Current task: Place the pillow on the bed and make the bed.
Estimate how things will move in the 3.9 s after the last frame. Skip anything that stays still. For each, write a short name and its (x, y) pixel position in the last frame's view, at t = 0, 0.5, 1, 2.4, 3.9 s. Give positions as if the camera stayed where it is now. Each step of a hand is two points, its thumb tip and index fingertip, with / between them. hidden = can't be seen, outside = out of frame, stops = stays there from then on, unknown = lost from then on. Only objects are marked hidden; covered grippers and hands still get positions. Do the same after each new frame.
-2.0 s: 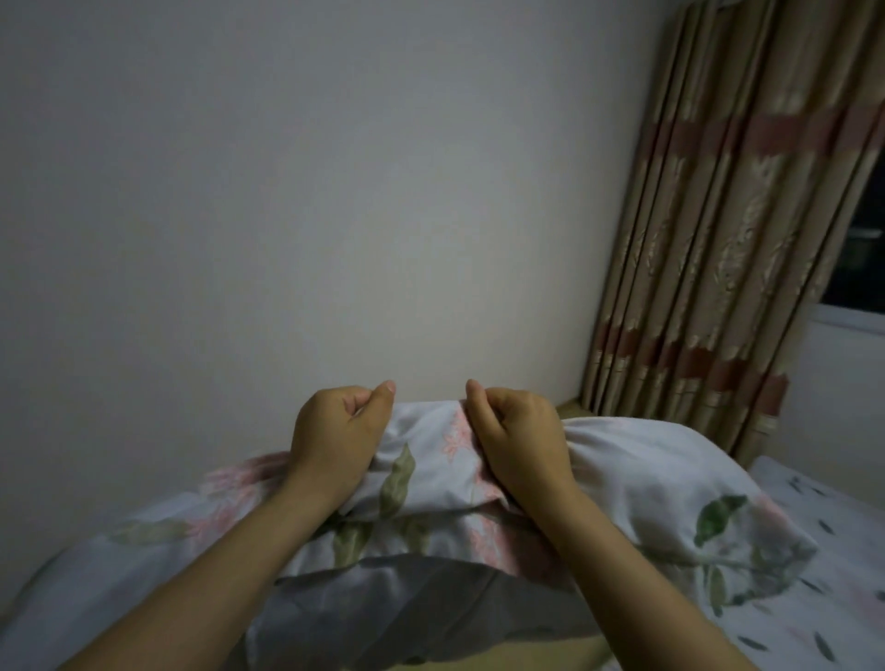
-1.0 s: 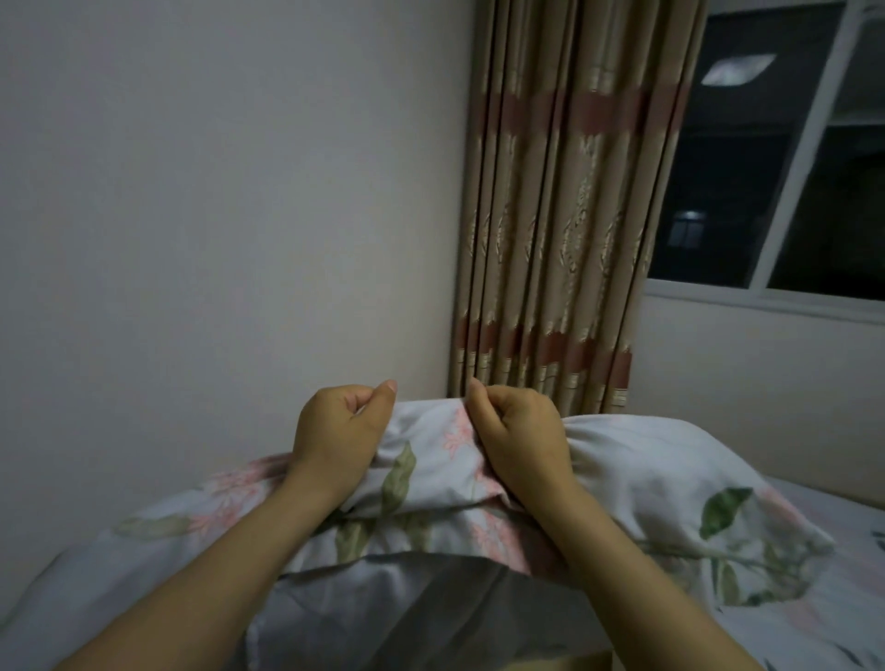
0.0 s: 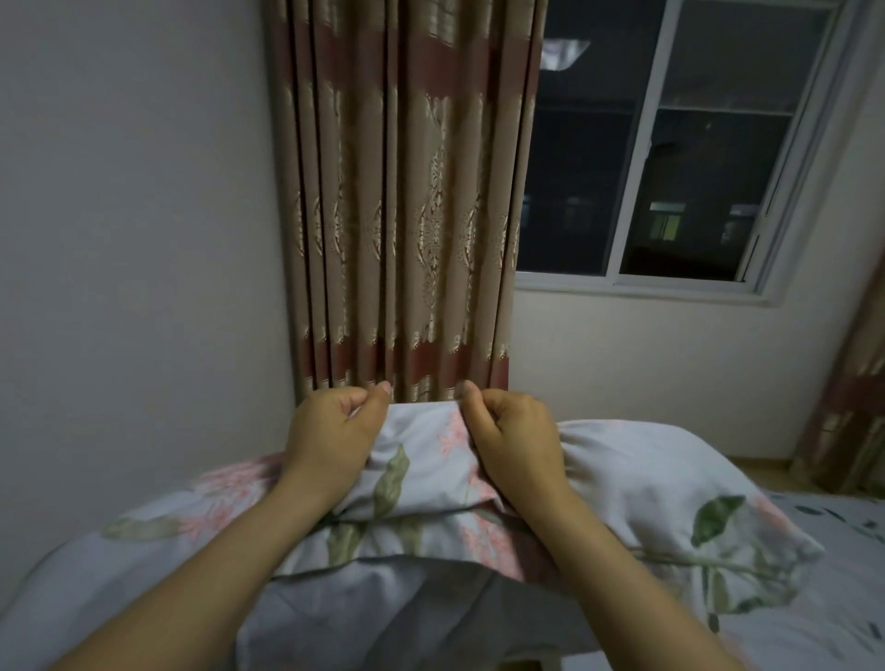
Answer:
white floral pillow: (423, 523) (405, 365) (461, 317) (535, 274) (655, 283)
left hand: (383, 377)/(352, 431) (396, 291)/(372, 316) (456, 267)/(438, 283) (544, 246)/(531, 254) (678, 263)/(662, 267)
right hand: (465, 382)/(496, 437) (441, 296)/(455, 326) (488, 271)/(496, 292) (562, 249)/(560, 260) (687, 266)/(677, 274)

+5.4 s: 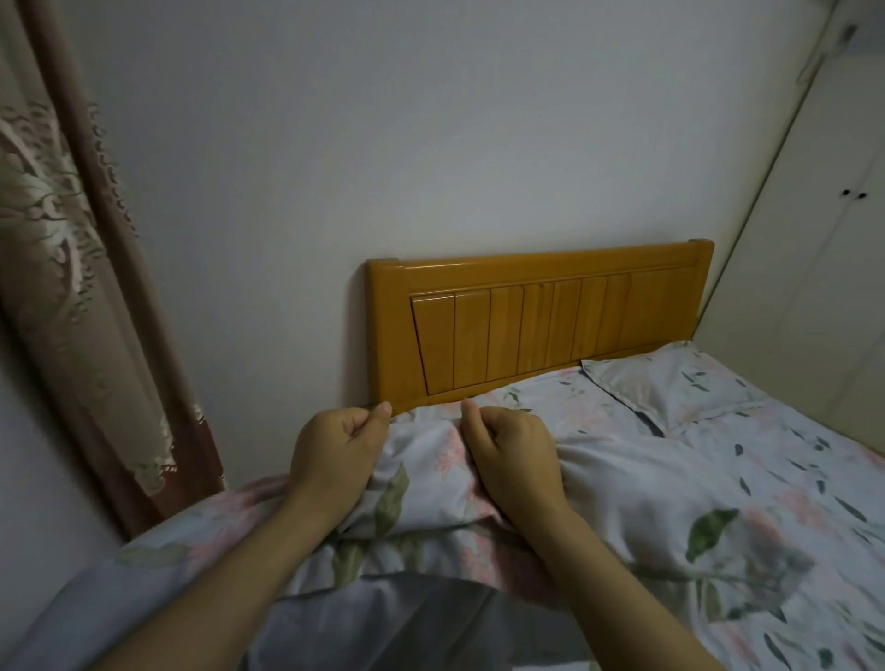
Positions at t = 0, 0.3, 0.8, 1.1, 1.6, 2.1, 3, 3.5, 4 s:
white floral pillow: (423, 533) (389, 414) (435, 340) (448, 318) (444, 308) (478, 334) (511, 370) (503, 406) (489, 409)
left hand: (384, 399)/(357, 454) (382, 325)/(357, 356) (435, 286)/(416, 302) (452, 274)/(439, 288) (468, 276)/(450, 284) (504, 311)/(484, 315) (558, 361)/(540, 357) (524, 404)/(514, 394) (478, 398)/(481, 394)
right hand: (465, 398)/(483, 453) (437, 335)/(438, 371) (473, 291)/(472, 316) (484, 280)/(482, 301) (487, 288)/(479, 299) (520, 322)/(511, 334) (549, 373)/(532, 378) (505, 407)/(494, 409) (496, 419)/(493, 422)

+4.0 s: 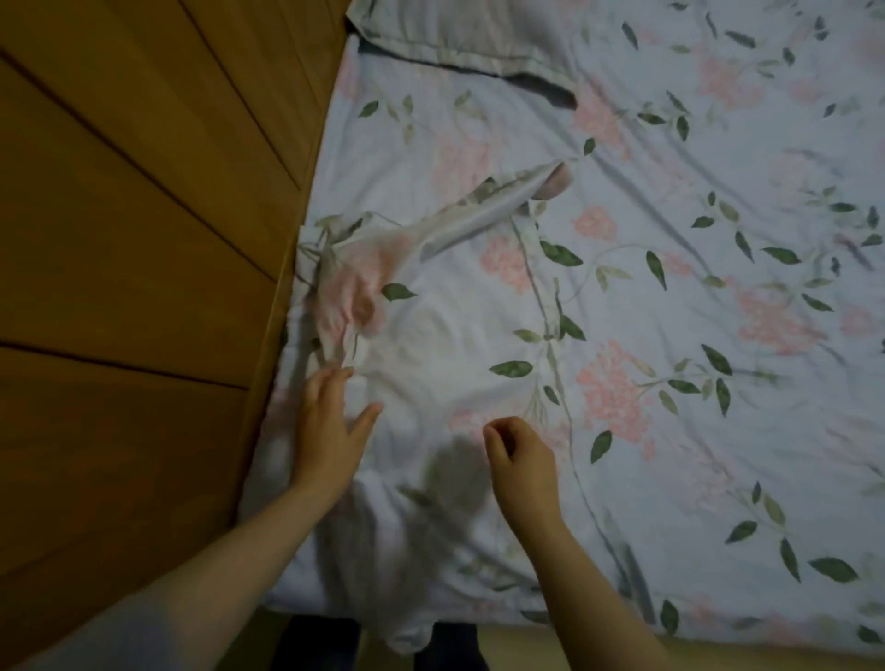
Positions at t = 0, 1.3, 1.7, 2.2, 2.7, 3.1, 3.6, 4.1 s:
white floral pillow: (436, 408) (444, 336) (449, 356) (463, 355) (457, 351) (422, 274) (399, 351) (402, 355)
left hand: (379, 403)/(355, 371) (386, 341)/(318, 319) (412, 430)/(398, 388) (402, 409)/(398, 420) (414, 409)/(363, 389) (360, 285)/(319, 252) (367, 457)/(308, 393) (309, 571)/(254, 525)
right hand: (488, 427)/(484, 432) (543, 370)/(555, 387) (499, 424)/(539, 413) (558, 466)/(570, 503) (505, 396)/(527, 396) (513, 280)/(522, 267) (442, 446)/(510, 431) (484, 572)/(506, 554)

